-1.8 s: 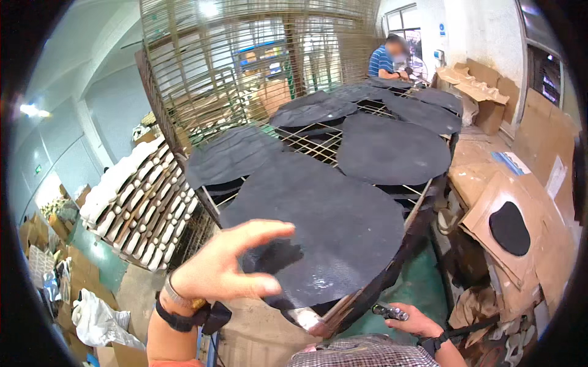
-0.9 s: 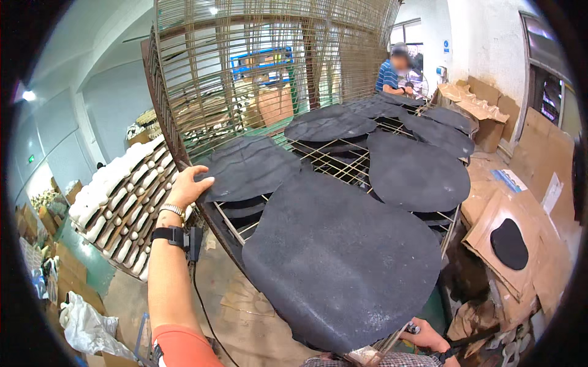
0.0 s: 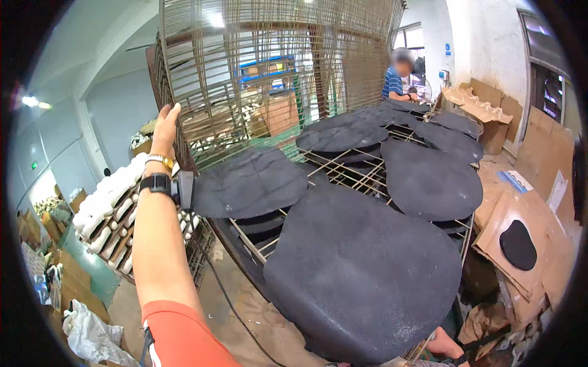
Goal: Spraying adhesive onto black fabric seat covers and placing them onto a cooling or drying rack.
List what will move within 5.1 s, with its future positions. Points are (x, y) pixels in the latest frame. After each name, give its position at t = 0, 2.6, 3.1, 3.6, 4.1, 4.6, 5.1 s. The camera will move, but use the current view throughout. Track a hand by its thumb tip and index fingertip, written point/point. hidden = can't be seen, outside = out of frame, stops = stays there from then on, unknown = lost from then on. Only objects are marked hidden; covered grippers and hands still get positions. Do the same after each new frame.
metal spray gun: hidden (509, 302) (511, 300) (519, 296) (546, 289) hidden (558, 268)
wire grid shelf: (287, 73) (404, 126) stops
left hand: (179, 102)/(173, 104) (550, 191)/(550, 199) (540, 197)/(538, 202) (508, 220)/(508, 230) (486, 230)/(484, 232) (481, 238)/(478, 238) (485, 248)/(484, 243)
right hand: (414, 341)/(417, 334) (509, 310)/(509, 306) (510, 308)/(510, 304) (517, 303)/(517, 298) (541, 289)/(542, 285) (554, 283)/(556, 281) (555, 268)/(555, 267)

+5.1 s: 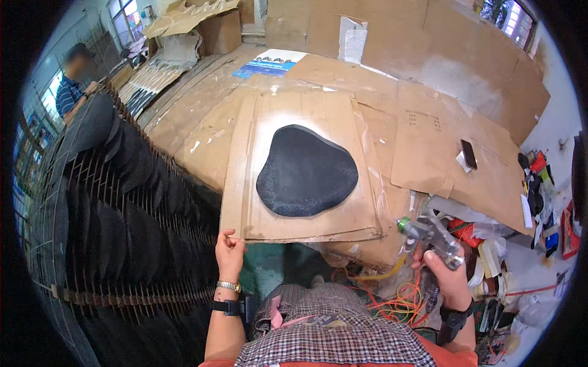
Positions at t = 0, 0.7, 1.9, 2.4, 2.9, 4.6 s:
metal spray gun: (436, 240) (430, 220) (464, 241) (460, 257) (461, 231) (232, 188)
left hand: (240, 241)/(234, 233) (252, 241)/(249, 236) (267, 206)/(262, 201) (271, 199)/(271, 199) (300, 185)/(288, 182) unknown
right hand: (426, 255)/(424, 231) (421, 234)/(418, 211) (458, 257)/(455, 235) (455, 270)/(451, 247) (460, 251)/(456, 244) (228, 197)/(228, 187)

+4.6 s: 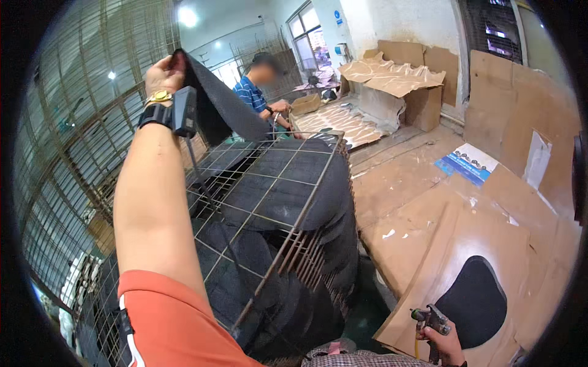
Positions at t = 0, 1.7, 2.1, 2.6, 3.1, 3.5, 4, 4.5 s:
left hand: (172, 53)/(179, 53) (396, 315)/(395, 315) (389, 322)/(390, 324) (396, 328)/(397, 326) (407, 328)/(408, 323) (421, 325)/(419, 315) (426, 321)/(425, 315) (424, 320)/(421, 314)

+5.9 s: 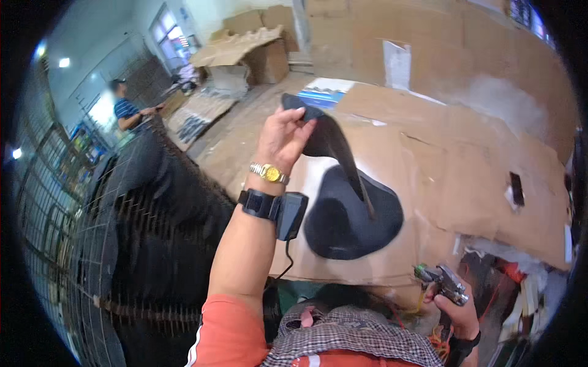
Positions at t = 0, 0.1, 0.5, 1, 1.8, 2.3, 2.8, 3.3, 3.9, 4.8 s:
metal spray gun: (443, 283) (433, 279) (383, 261) (309, 245) (422, 263) (468, 290) (445, 300) (475, 306) (465, 274) (466, 297)
black fabric seat cover: (331, 145) (313, 131) (186, 98) (121, 161) (130, 157) stops
left hand: (298, 109)/(297, 103) (274, 84)/(276, 82) (139, 66)/(142, 61) (88, 185)/(89, 184) (64, 102)/(67, 104) (237, 186)/(235, 178) (266, 240)/(264, 234) (282, 253)/(280, 249) (302, 259)/(302, 257) (314, 243)/(312, 240)
right hand: (436, 300)/(435, 276) (429, 295)/(427, 272) (379, 278)/(378, 251) (308, 259)/(308, 238) (417, 274)/(415, 256) (459, 300)/(465, 277) (433, 315)/(434, 291) (466, 318)/(471, 298) (454, 287)/(457, 271) (457, 315)/(462, 290)

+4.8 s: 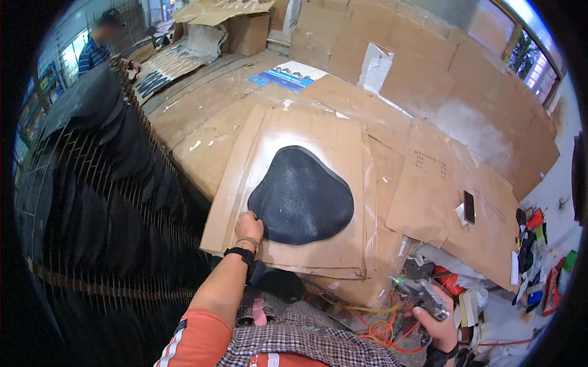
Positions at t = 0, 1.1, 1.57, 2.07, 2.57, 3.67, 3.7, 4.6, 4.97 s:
metal spray gun: (423, 295) (433, 296) (430, 304) (446, 295) (414, 290) (432, 287) (433, 291) (425, 321) (441, 319)
black fabric seat cover: (300, 196) (302, 198) (306, 182) (192, 172) (183, 204) (178, 212) (174, 211) (182, 202) (180, 192)
left hand: (257, 222)/(255, 219) (272, 220)/(258, 213) (284, 114)/(281, 110) (142, 121)/(146, 114) (126, 168)/(129, 161) (124, 180)/(133, 171) (122, 181)/(131, 172) (139, 164)/(146, 154) (148, 157)/(155, 145)
right hand: (414, 311)/(418, 287) (424, 310)/(427, 297) (424, 315)/(425, 297) (437, 310)/(440, 291) (405, 306)/(407, 282) (426, 304)/(428, 279) (428, 306)/(430, 281) (417, 339)/(420, 315) (430, 334)/(437, 310)

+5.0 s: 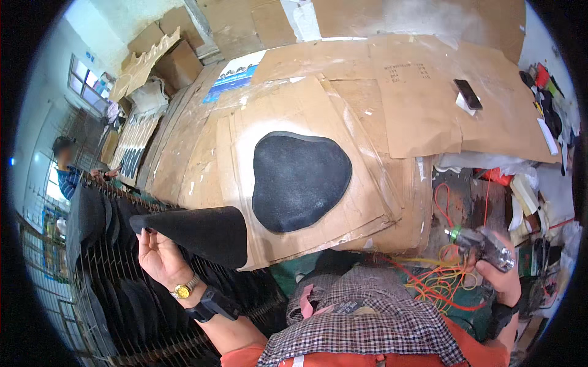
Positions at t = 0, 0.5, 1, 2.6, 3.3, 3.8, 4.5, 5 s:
metal spray gun: (483, 246) (461, 214) (341, 217) (284, 237) (396, 226) (390, 233) (394, 230) (396, 225)
black fabric seat cover: (198, 234) (208, 225) (74, 175) (87, 223) stops
black fabric seat cover: (300, 181) (300, 181) (300, 181) (300, 181) (300, 181) (300, 181) (298, 176) (265, 87)
left hand: (143, 230)/(142, 219) (133, 220)/(125, 217) unknown
right hand: (476, 269)/(475, 235) (463, 236)/(461, 209) (356, 231)/(348, 226) (289, 247)/(273, 232) (395, 241)/(389, 224) (389, 249)/(385, 230) (393, 244)/(388, 227) (394, 240)/(389, 221)

